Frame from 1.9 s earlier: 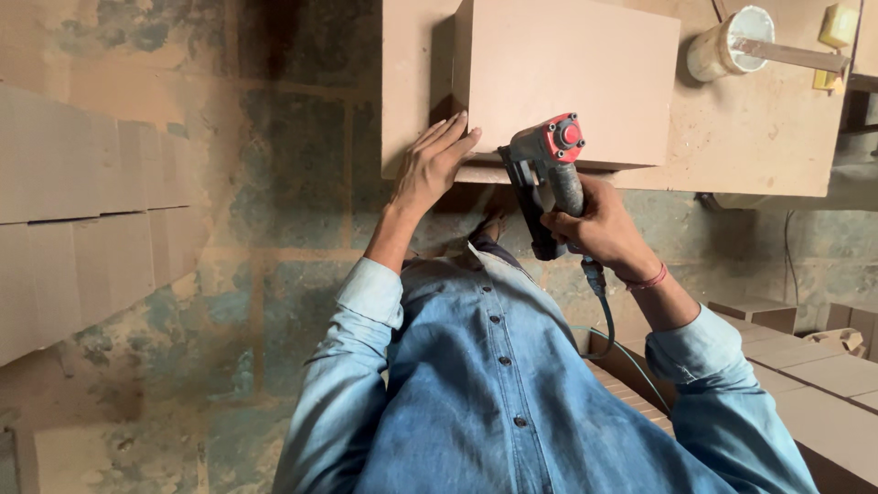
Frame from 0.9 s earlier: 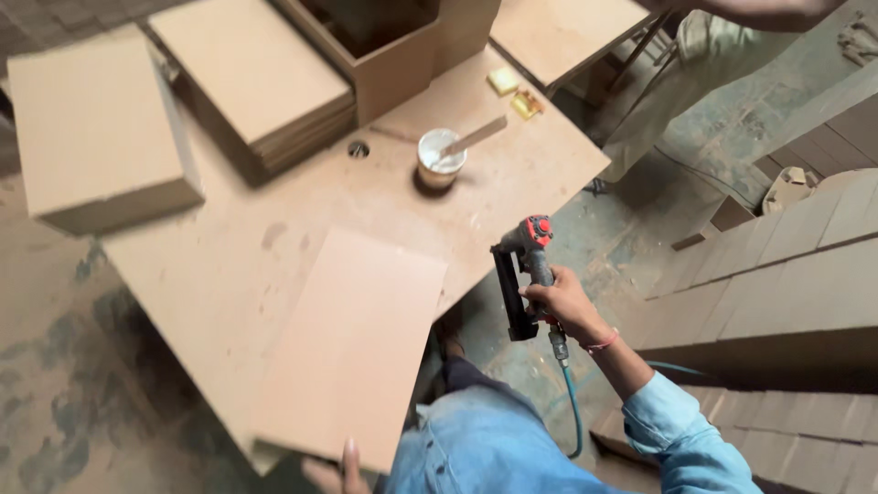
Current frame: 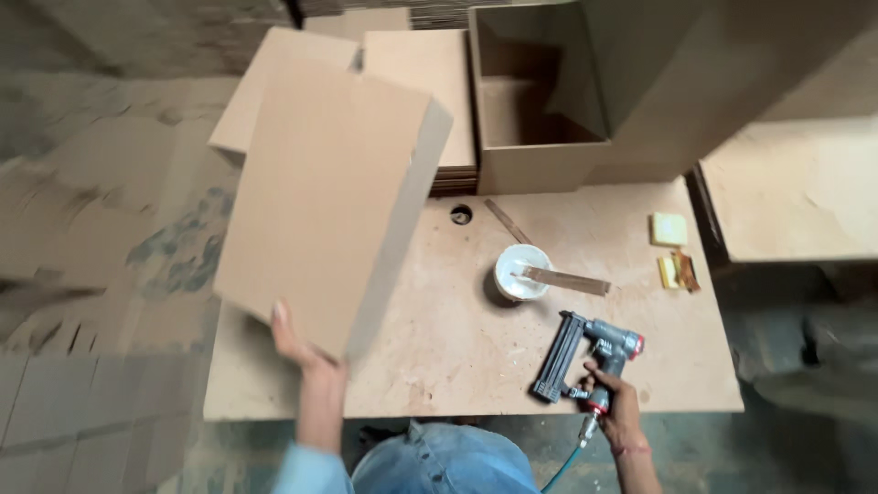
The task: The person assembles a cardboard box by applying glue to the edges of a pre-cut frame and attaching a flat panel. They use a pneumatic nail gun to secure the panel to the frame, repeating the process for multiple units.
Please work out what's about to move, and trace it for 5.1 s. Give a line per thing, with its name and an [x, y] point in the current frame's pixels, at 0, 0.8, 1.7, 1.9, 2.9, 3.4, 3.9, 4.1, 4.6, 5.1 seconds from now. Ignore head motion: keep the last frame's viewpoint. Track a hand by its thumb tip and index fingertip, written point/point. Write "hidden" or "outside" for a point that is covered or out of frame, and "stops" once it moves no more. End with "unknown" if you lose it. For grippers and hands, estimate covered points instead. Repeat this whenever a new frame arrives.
closed brown box: [333, 209] [259, 93] [276, 98] stops
grey and red pneumatic nail gun: [587, 360] [588, 356] [572, 363] [573, 363] [572, 361] [552, 378] stops
open rectangular box frame: [538, 82] [538, 82] [520, 94] [520, 99] [341, 325] [316, 344] [321, 343] [317, 345] [318, 341] [304, 350]
flat wooden glue spreader: [562, 280] [562, 280] [562, 280] [562, 280] [562, 280] [562, 280] [558, 288] [560, 287] [547, 299] [526, 319]
left hand: [279, 312]/[295, 281] [217, 118]/[237, 115] [549, 167]/[548, 158] [543, 149]/[541, 143] [279, 369]/[293, 361] [235, 376]/[226, 348] [232, 382]/[223, 347] [230, 387]/[221, 350] [231, 384]/[223, 349] [216, 372]/[215, 337]
right hand: [598, 366]/[585, 359] [589, 353]/[577, 347] [587, 375]/[579, 368] [587, 372]/[577, 366] [585, 369]/[585, 368] [527, 348]/[545, 331] [520, 284]/[535, 265] [541, 290]/[543, 280] [532, 306]/[536, 305] [535, 323]/[539, 322]

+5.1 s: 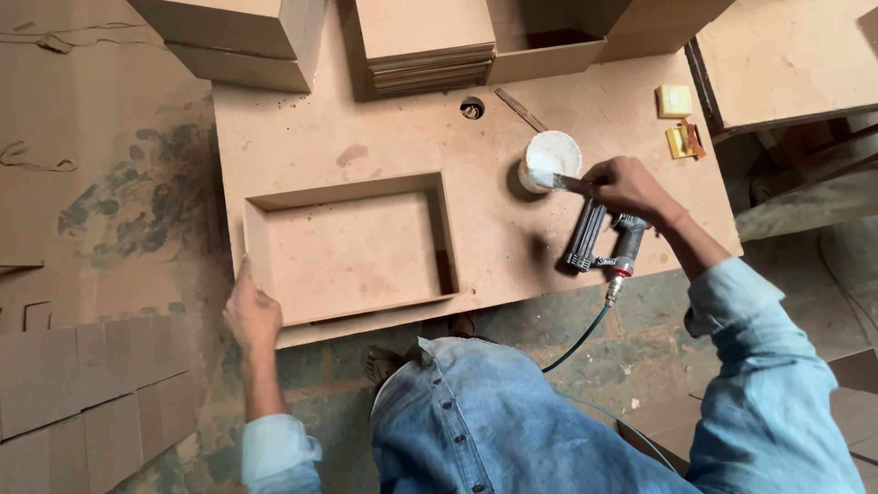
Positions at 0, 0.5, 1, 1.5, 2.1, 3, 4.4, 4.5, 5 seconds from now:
open rectangular box frame: [351, 252] [342, 247] [343, 244] [341, 246] [356, 246] [357, 245] [360, 235] [361, 232] [367, 231]
flat wooden glue spreader: [576, 185] [472, 204] [459, 228] [468, 317] [442, 320] [309, 349] [459, 324] [435, 340] [363, 396]
left hand: [257, 291]/[248, 254] [233, 275]/[227, 234] [229, 275]/[225, 235] [230, 279]/[227, 240] [272, 304]/[258, 283] [233, 294]/[226, 262] [301, 305]/[297, 288] [301, 302]/[300, 278] [310, 293]/[312, 265]
right hand: [586, 187]/[586, 188] [486, 215]/[477, 202] [490, 236]/[466, 219] [502, 308]/[470, 296] [479, 327]/[461, 303] [355, 364]/[339, 331] [474, 338]/[473, 312] [461, 344]/[456, 319] [393, 396]/[366, 373]

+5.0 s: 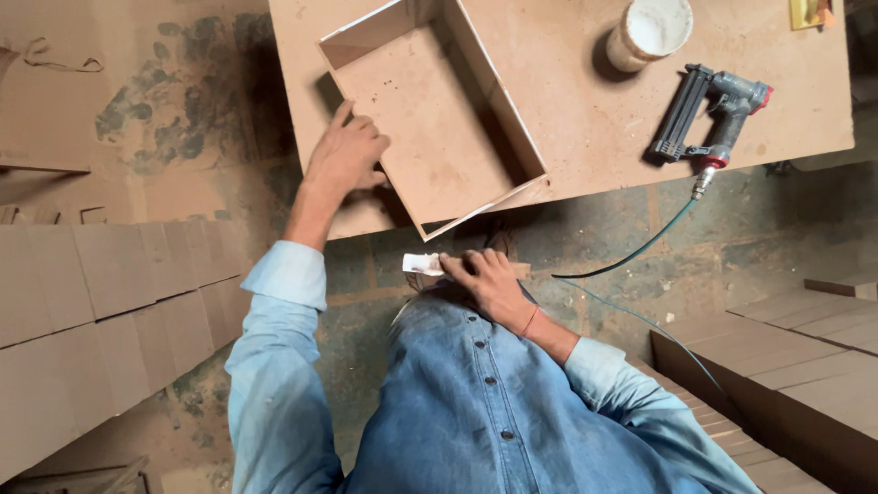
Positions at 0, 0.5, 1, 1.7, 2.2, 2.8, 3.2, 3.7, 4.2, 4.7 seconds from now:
open rectangular box frame: [434, 113] [457, 120] [462, 114] [466, 114] [466, 114] [457, 118] [454, 85] [460, 82] [474, 117] hidden
flat wooden glue spreader: [456, 266] [600, 194] [554, 181] [526, 182] [494, 207] [729, 52] [728, 19] stops
flat brown panel: hidden hidden hidden hidden hidden outside outside outside outside [459, 75]
left hand: [376, 178]/[378, 148] [505, 183]/[493, 186] [388, 189]/[379, 180] [359, 210]/[351, 204] [359, 211]/[352, 204] [377, 181]/[366, 170] [364, 125]/[342, 102] [362, 201]/[350, 191] [436, 135]/[339, 71] [407, 175]/[355, 142]
right hand: [466, 280]/[442, 255] [584, 218]/[596, 193] [560, 212]/[555, 178] [534, 218]/[537, 185] [520, 231]/[502, 200] [702, 68]/[704, 52] outside outside outside [569, 80]/[565, 77]

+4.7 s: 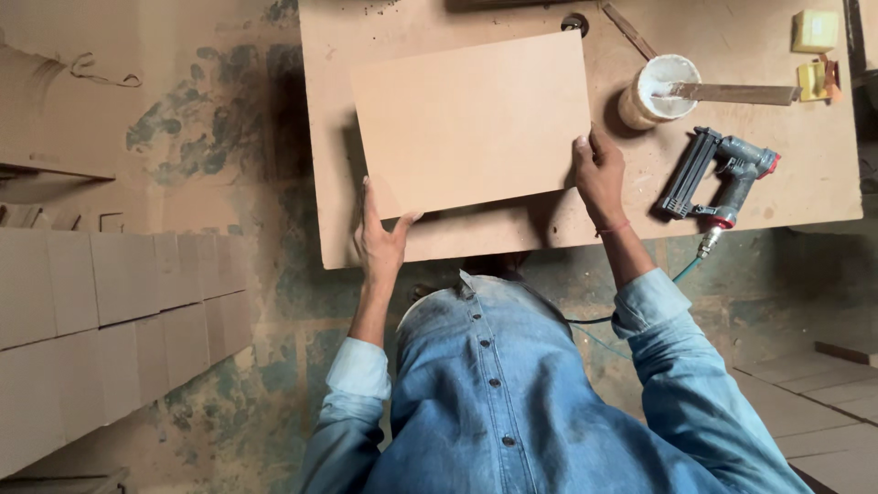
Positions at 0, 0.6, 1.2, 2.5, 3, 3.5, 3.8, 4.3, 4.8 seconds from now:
grey and red pneumatic nail gun: [718, 176] [718, 176] [718, 176] [718, 179] [654, 203] [626, 202] [601, 208] [561, 213] [661, 230]
left hand: [415, 214]/[367, 179] [420, 211]/[380, 181] [421, 215]/[385, 186] [411, 215]/[376, 187] [424, 216]/[387, 185] [429, 215]/[390, 184] [430, 215]/[391, 186] [435, 212]/[394, 181] [583, 278]/[576, 264]
right hand: [579, 137]/[576, 133] [575, 135]/[578, 121] [596, 192]/[593, 180] [715, 189]/[715, 187] [648, 231]/[661, 230] [623, 227]/[633, 220] [604, 236]/[609, 221] [576, 242]/[580, 228] [662, 250]/[649, 232]

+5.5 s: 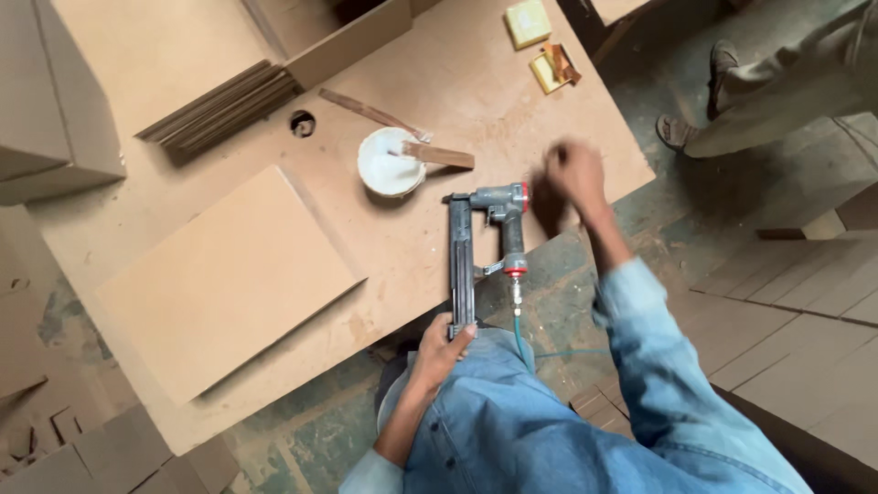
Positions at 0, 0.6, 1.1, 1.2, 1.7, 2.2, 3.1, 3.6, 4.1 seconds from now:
copper-coloured nail strip: hidden [561, 61] [497, 169] [489, 186] [466, 219] [467, 215] [459, 216] stops
left hand: [474, 329]/[467, 325] [477, 331]/[468, 324] [486, 333]/[475, 330] [484, 334]/[472, 330] [482, 330]/[464, 318] [482, 330]/[463, 319] [479, 337]/[462, 325] [468, 312]/[452, 299] [470, 307]/[453, 294]
right hand: [548, 150]/[550, 150] [562, 65]/[561, 71] [511, 183]/[507, 189] [502, 201]/[499, 207] [479, 230]/[482, 243] [478, 223]/[482, 234] [484, 236]/[459, 212] [491, 228]/[471, 206] [491, 231]/[468, 209]

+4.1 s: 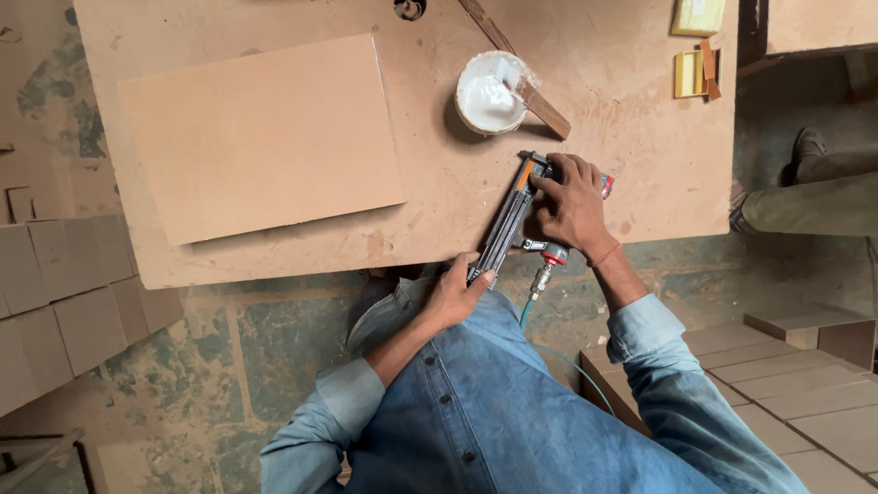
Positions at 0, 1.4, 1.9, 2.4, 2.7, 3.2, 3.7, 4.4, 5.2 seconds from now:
grey and red pneumatic nail gun: [530, 211] [540, 228] [445, 270] [409, 248] [423, 241] [418, 244] [376, 248] [308, 256] [255, 261]
flat brown panel: [261, 140] [261, 140] [261, 140] [287, 147] [280, 148] [278, 147] [279, 143] [279, 150] [273, 143]
left hand: [489, 274]/[474, 254] [507, 264]/[491, 262] [282, 261]/[264, 237] [243, 233]/[212, 211] [240, 236]/[209, 214] [240, 236]/[207, 215] [246, 235]/[216, 212] [243, 232]/[216, 210] [229, 234]/[214, 211]
right hand: [546, 211]/[535, 179] [544, 245]/[542, 240] [439, 291]/[451, 306] [404, 278]/[413, 274] [417, 272]/[426, 255] [412, 278]/[423, 262] [374, 283]/[382, 259] [310, 293]/[323, 277] [258, 299]/[272, 283]

